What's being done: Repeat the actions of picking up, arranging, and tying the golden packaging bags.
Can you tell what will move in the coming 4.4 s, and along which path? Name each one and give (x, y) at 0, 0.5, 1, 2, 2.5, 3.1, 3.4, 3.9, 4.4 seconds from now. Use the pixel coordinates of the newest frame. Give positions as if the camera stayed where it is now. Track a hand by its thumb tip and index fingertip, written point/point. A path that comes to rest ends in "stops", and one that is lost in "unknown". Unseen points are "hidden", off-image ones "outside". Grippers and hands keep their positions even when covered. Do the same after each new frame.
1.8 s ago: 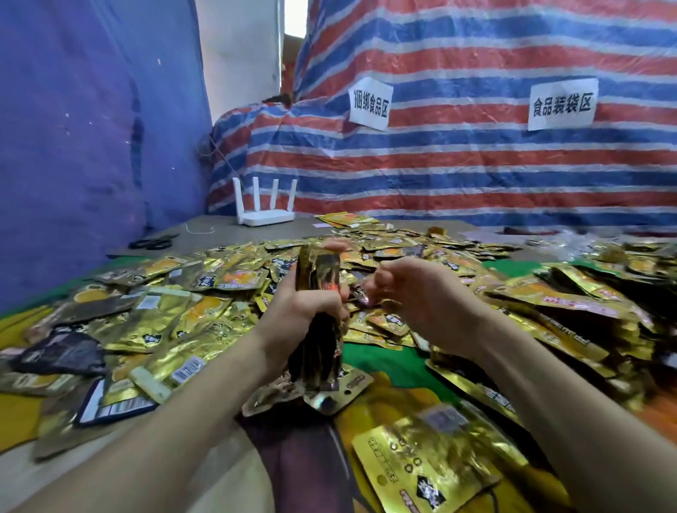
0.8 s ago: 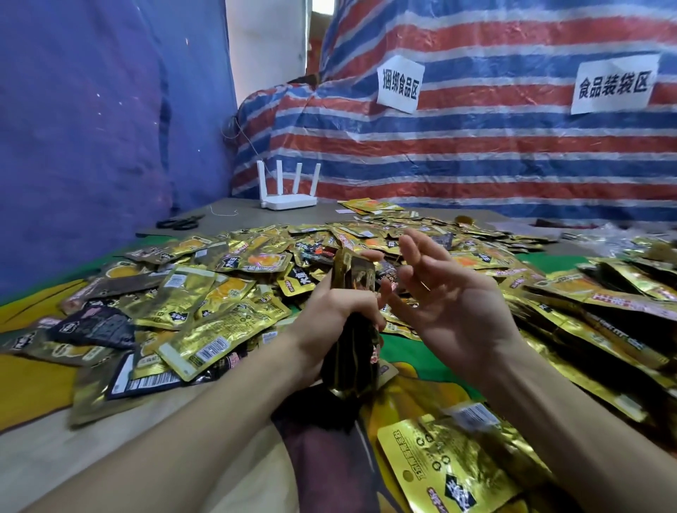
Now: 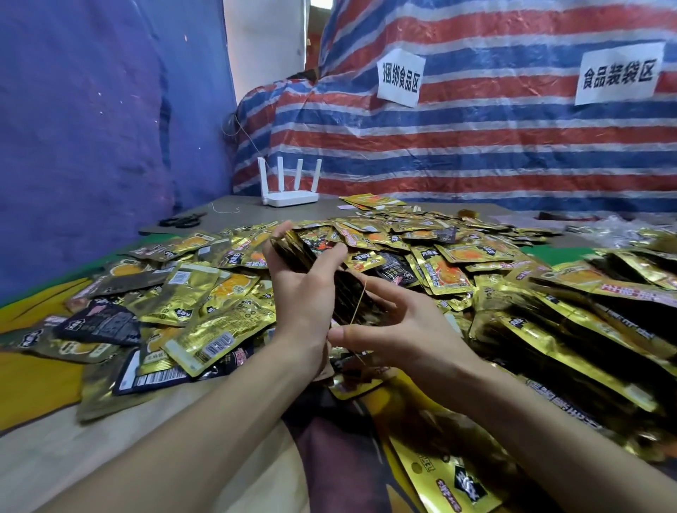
stack of gold snack packets with black and red outer packet: (338, 286) (351, 293) (353, 298) (357, 312) (366, 306) (359, 316) (362, 315) (363, 305) (347, 296)
yellow rubber band: (358, 305) (383, 289) (380, 301) (356, 305) (345, 301) (337, 294) (345, 290) (354, 293) hidden
left hand: (340, 242)/(301, 223) (352, 248)/(341, 247) (349, 250)/(345, 263) (345, 259)/(363, 279) (346, 275)/(381, 292) (340, 269)/(379, 295) (349, 260)/(380, 288) (355, 248)/(369, 271) (372, 237)/(358, 230)
right hand: (329, 340)/(337, 267) (357, 315)/(359, 283) (353, 339)/(362, 295) (339, 353)/(352, 272) (345, 350)/(354, 274) (349, 354)/(344, 286) (359, 350)/(364, 293) (361, 350)/(364, 291) (344, 351)/(339, 261)

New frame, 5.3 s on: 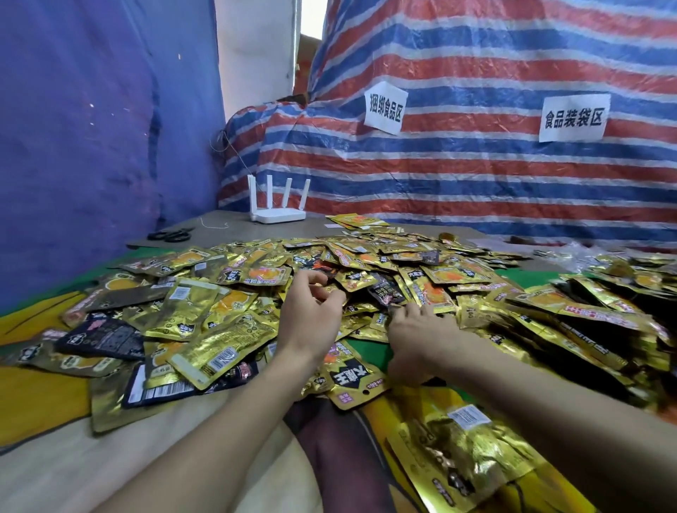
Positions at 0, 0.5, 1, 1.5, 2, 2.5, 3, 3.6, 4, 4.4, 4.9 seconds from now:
stack of gold snack packets with black and red outer packet: (432, 376) (427, 345) stops
stack of gold snack packets: hidden hidden hidden (335, 357) (348, 347) (360, 301) (352, 321) (348, 324) (350, 318) (351, 311) (340, 305)
left hand: (340, 285)/(330, 277) (346, 279)/(327, 245) (254, 396)/(246, 329) (254, 338)/(254, 314) (253, 300)/(265, 285) (276, 263)/(276, 268) (309, 321)/(313, 254) (287, 387)/(292, 319) (285, 349)/(304, 294) (275, 256)/(264, 247) (364, 309)/(339, 273)
right hand: (395, 367)/(403, 322) (318, 347)/(337, 280) (275, 371)/(339, 362) (313, 357)/(333, 342) (333, 346)/(339, 348) (349, 300)/(325, 284) (347, 305)/(335, 288) (347, 301)/(336, 290) (361, 291)/(348, 280) (355, 282)/(342, 272) (368, 262)/(313, 278)

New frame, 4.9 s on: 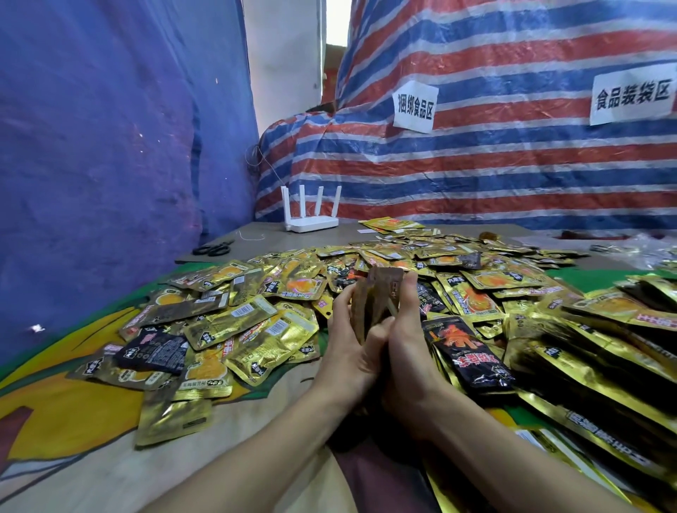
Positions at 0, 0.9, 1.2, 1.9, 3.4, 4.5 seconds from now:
stack of gold snack packets: (376, 317) (364, 330) (369, 330) (360, 321) (515, 377) (436, 324)
left hand: (401, 323)/(373, 284) (396, 345)/(351, 263) (395, 321)/(353, 263) (385, 318)/(365, 258) (502, 410)/(595, 330) (473, 330)/(483, 237)
right hand: (403, 273)/(346, 289) (371, 294)/(340, 304) (370, 309)/(349, 293) (359, 332)/(346, 337) outside (601, 283)/(574, 285)

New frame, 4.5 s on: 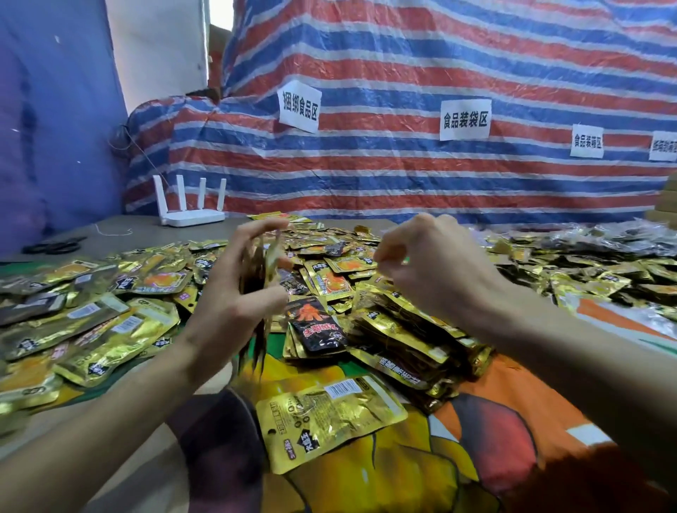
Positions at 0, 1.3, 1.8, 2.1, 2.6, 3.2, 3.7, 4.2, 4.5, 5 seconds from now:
stack of gold snack packets: (257, 296) hidden (205, 340) (187, 307) (196, 300) (198, 310) (212, 312) (208, 314) (199, 297) (252, 305)
yellow rubber band: hidden (243, 322) (278, 272) (228, 304) (226, 308) (179, 309) (194, 304) hidden hidden hidden
right hand: (384, 257)/(370, 260) (257, 315)/(248, 322) (258, 276)/(250, 247) (198, 339)/(214, 284) (187, 343)/(212, 294) (173, 339)/(202, 292) (188, 334)/(204, 289) (190, 332)/(220, 292) (199, 352)/(212, 297) (233, 346)/(246, 284)

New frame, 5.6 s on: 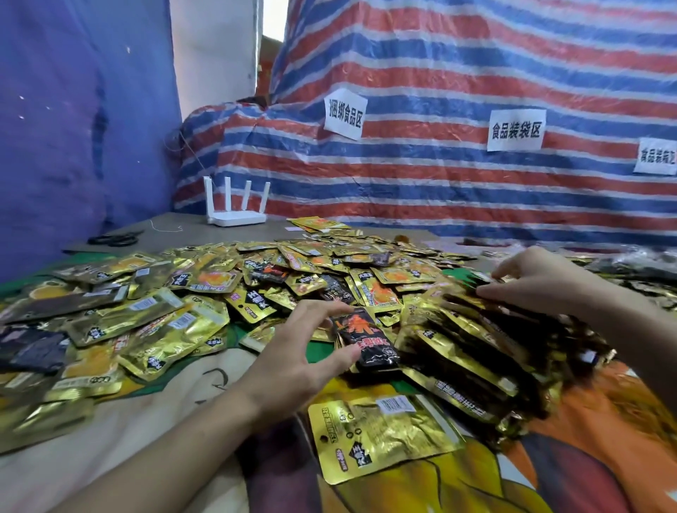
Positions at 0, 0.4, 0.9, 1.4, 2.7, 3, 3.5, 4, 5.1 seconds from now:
stack of gold snack packets: (497, 296) (483, 300) hidden hidden hidden hidden hidden hidden hidden
stack of gold and orange snack packets: hidden hidden hidden hidden (181, 296) (189, 285) (229, 300) (205, 302) (247, 306)
left hand: (363, 347)/(358, 308) (346, 340)/(347, 305) (274, 321)/(261, 286) (229, 338)/(167, 287) (195, 266)/(198, 255) (206, 282)/(203, 213) (236, 321)/(248, 254) (216, 299)/(217, 286) (269, 295)/(270, 276)
right hand: (475, 292)/(490, 284) (450, 266)/(468, 246) (334, 279)/(354, 248) (228, 349)/(254, 290) (258, 314)/(303, 283) (259, 317)/(295, 299) (259, 323)/(315, 294) (259, 277)/(275, 283) (299, 237)/(243, 263)

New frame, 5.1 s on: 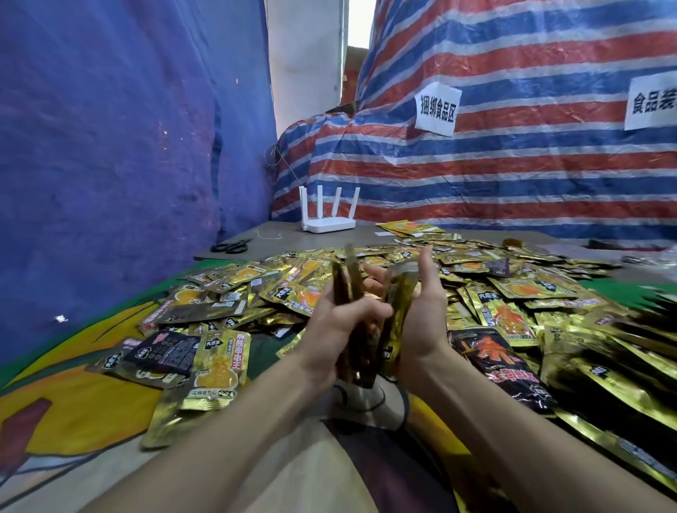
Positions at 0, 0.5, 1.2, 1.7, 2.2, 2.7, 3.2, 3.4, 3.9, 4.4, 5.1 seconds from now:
stack of gold and orange snack packets: (366, 320) (373, 330) (371, 336) (365, 326) (525, 369) (618, 410) (548, 380) (525, 379) (408, 344) (396, 365) (415, 378)
yellow rubber band: hidden hidden hidden hidden hidden hidden hidden hidden hidden (435, 326) (503, 286)
left hand: (393, 311)/(392, 290) (394, 345)/(391, 296) (418, 338)/(379, 266) (397, 323)/(388, 268) (569, 399)/(570, 284) (671, 454)/outside (604, 422)/(600, 303) (576, 414)/(578, 300) (432, 337)/(429, 302) (421, 347)/(430, 298) (442, 362)/(444, 354)
right hand: (422, 246)/(356, 274) (378, 294)/(352, 278) (379, 310)/(371, 287) (378, 261)/(367, 247) outside outside outside outside (455, 296)/(454, 303) (437, 317)/(437, 322) (500, 300)/(468, 251)

